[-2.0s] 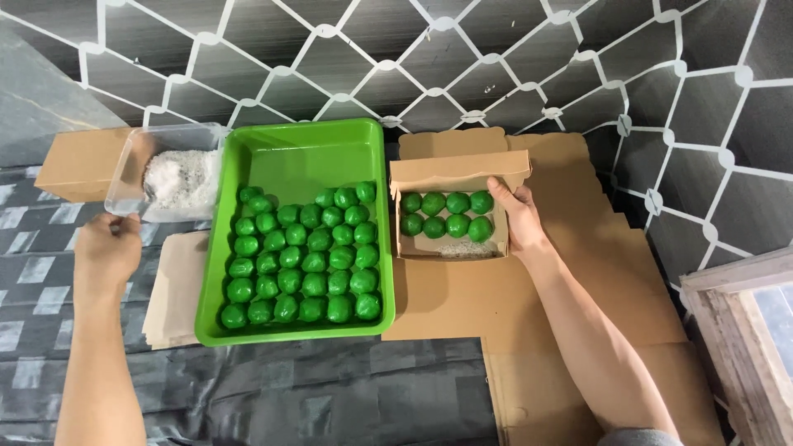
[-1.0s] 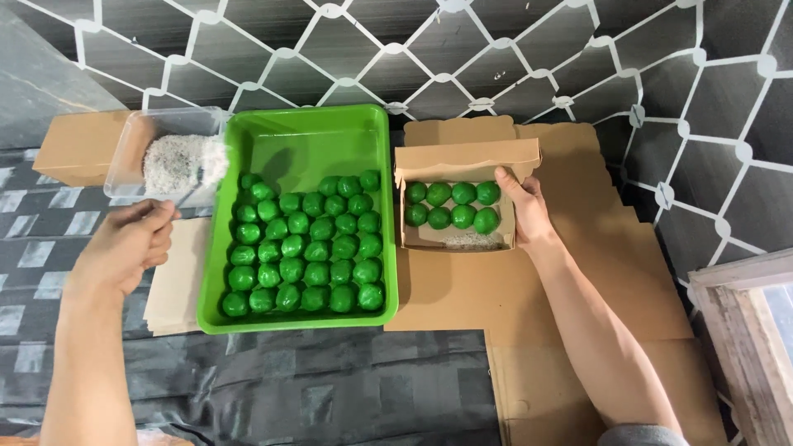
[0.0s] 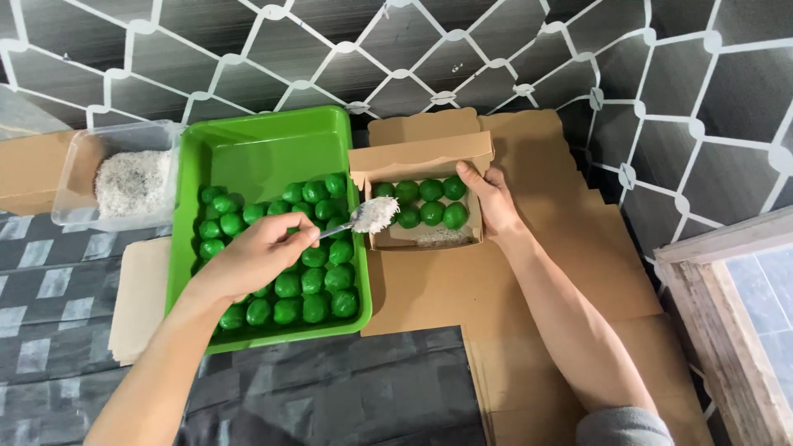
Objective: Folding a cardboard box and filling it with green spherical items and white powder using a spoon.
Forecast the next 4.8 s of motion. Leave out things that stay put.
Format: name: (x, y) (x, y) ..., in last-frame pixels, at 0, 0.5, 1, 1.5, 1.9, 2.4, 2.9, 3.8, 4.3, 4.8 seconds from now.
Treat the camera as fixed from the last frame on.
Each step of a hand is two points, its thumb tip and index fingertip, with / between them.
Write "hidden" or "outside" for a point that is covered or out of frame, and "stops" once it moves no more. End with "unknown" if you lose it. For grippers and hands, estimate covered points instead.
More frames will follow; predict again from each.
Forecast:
metal spoon: (354, 223) (381, 224) (378, 236) (381, 239) (385, 239) (391, 234) (389, 235) (408, 239) (383, 249) (155, 198)
left hand: (309, 236)/(311, 255) (343, 233)/(339, 249) (341, 247)/(339, 250) (328, 262)/(350, 254) (324, 261)/(351, 253) (340, 258)/(357, 259) (343, 260)/(354, 269) (360, 263)/(373, 264) (341, 270)/(340, 275) (110, 239)/(123, 246)
right hand: (438, 148)/(456, 169) (450, 155)/(461, 173) (449, 152)/(455, 166) (456, 161)/(465, 169) (460, 171)/(458, 159) (466, 173)/(463, 162) (466, 172)/(468, 155) (460, 174)/(464, 152) (457, 169)/(455, 152) (465, 167)/(454, 150)

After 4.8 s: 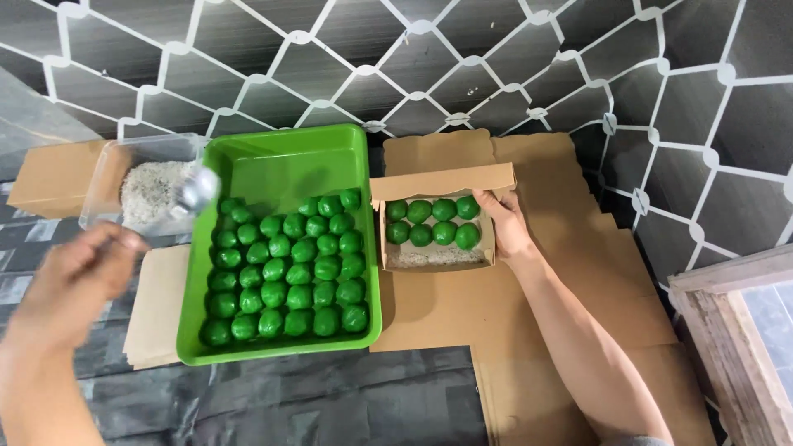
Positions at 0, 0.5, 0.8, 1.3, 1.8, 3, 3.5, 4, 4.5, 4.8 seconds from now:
metal spoon: (177, 208) (149, 187) (164, 184) (149, 184) (135, 217) (367, 250) (404, 253) (408, 256) stops
left hand: (133, 247)/(144, 254) (134, 213)/(119, 204) (140, 191)/(141, 198) (125, 200)/(140, 212) (111, 241)/(122, 251) (324, 265)/(326, 280) (373, 268)/(370, 271) (350, 278)/(369, 278) (363, 277)/(377, 271) (361, 278)/(381, 268)
right hand: (477, 188)/(466, 171) (478, 186)/(467, 176) (477, 187)/(469, 178) (480, 185)/(480, 177) (479, 186)/(471, 177) (457, 175)/(468, 185) (468, 194)/(469, 182) (473, 198)/(472, 182) (475, 197)/(469, 183) (473, 194)/(465, 181)

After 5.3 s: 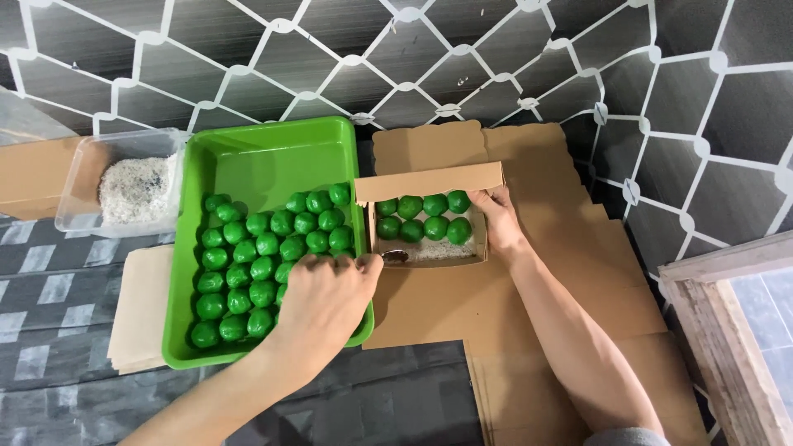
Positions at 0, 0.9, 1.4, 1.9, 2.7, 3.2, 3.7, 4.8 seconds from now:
metal spoon: (390, 256) (394, 256) (412, 254) (422, 252) (449, 252) (454, 252) (394, 253) (370, 239)
left hand: (341, 273)/(354, 281) (345, 277)/(363, 267) (361, 275)/(375, 266) (377, 268)/(386, 281) (407, 264)/(411, 273) (409, 268)/(415, 277) (336, 284)/(358, 270) (331, 259)/(326, 263)
right hand: (468, 188)/(463, 181) (469, 189)/(459, 179) (470, 192)/(463, 176) (463, 191)/(458, 180) (462, 191)/(466, 191) (467, 191)/(457, 192) (470, 194)/(461, 184) (458, 172)/(468, 198)

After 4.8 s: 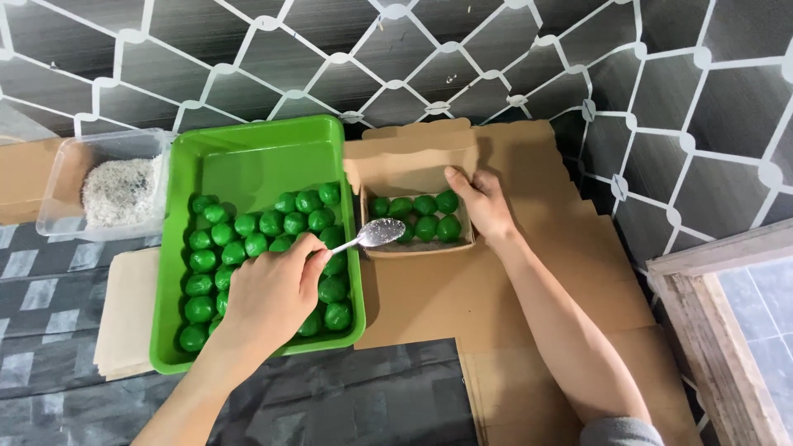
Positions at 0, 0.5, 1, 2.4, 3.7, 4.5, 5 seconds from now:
metal spoon: (362, 239) (355, 241) (354, 243) (338, 244) (327, 246) (331, 248) (342, 251)
left hand: (322, 259)/(317, 264) (315, 259)/(310, 264) (314, 261)/(309, 266) (297, 266)/(294, 269) (282, 267)/(280, 273) (288, 270)/(285, 276) (301, 270)/(295, 277)
right hand: (449, 170)/(460, 196) (441, 231)/(489, 149) (440, 235)/(486, 154) (434, 221)/(420, 231) (420, 234)/(422, 245) (421, 223)/(411, 218) (439, 174)/(457, 188)

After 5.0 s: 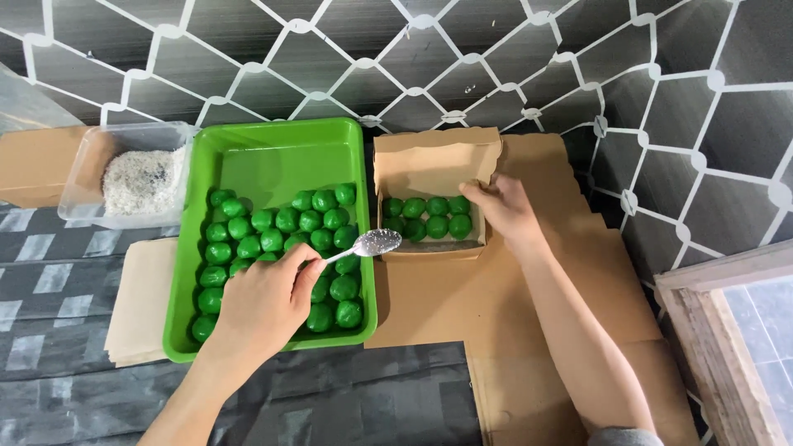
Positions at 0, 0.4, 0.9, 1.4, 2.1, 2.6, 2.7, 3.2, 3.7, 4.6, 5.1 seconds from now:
metal spoon: (358, 249) (366, 249) (388, 246) (393, 249) (411, 250) (425, 249) (427, 250) (454, 251) (461, 248) (379, 253) (405, 251)
brown cardboard box with scalloped lid: (432, 203) (427, 203) (434, 211) (433, 216) (430, 218) stops
left hand: (318, 266)/(311, 272) (325, 270)/(319, 272) (337, 264)/(343, 276) (334, 272)/(354, 268) (365, 268)/(378, 263) (375, 267)/(390, 259) (377, 268)/(391, 262) (413, 264)/(419, 268) (416, 262)/(424, 265) (302, 280)/(332, 282) (357, 270)/(374, 261)
right hand: (455, 179)/(472, 194) (452, 169)/(463, 192) (469, 181)/(472, 188) (471, 187)/(473, 189) (468, 188)/(467, 188) (468, 190)/(465, 184) (468, 190)/(466, 185) (463, 183)/(464, 190) (466, 182)/(468, 191) (467, 191)/(465, 184) (465, 190)/(462, 180)

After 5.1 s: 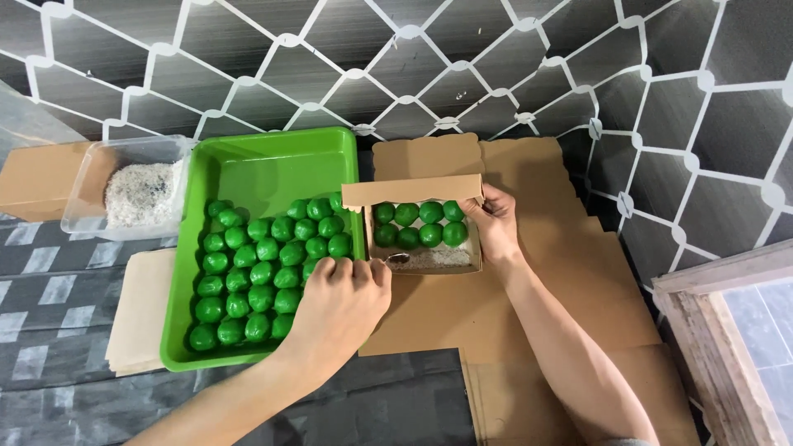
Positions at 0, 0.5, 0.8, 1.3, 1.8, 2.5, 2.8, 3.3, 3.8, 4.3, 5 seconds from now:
metal spoon: (395, 259) (390, 260) (389, 257) (406, 260) (406, 252) (188, 208) (103, 192) (134, 211) stops
left hand: (348, 278)/(365, 269) (346, 276)/(361, 267) (348, 281)/(358, 266) (369, 273)/(376, 285) (360, 268)/(369, 269) (155, 243)/(172, 258) (88, 226)/(103, 225) (118, 216)/(53, 228) (368, 205)/(351, 175) (359, 217)/(370, 195) (371, 267)/(377, 222)
right hand: (457, 197)/(454, 187) (457, 200)/(455, 187) (459, 199)/(457, 192) (449, 196)/(454, 193) (451, 194)/(455, 194) (455, 186)/(452, 180) (456, 188)/(452, 178) (462, 183)/(460, 182) (474, 183)/(483, 196) (494, 214)/(471, 187) (476, 266)/(467, 218)

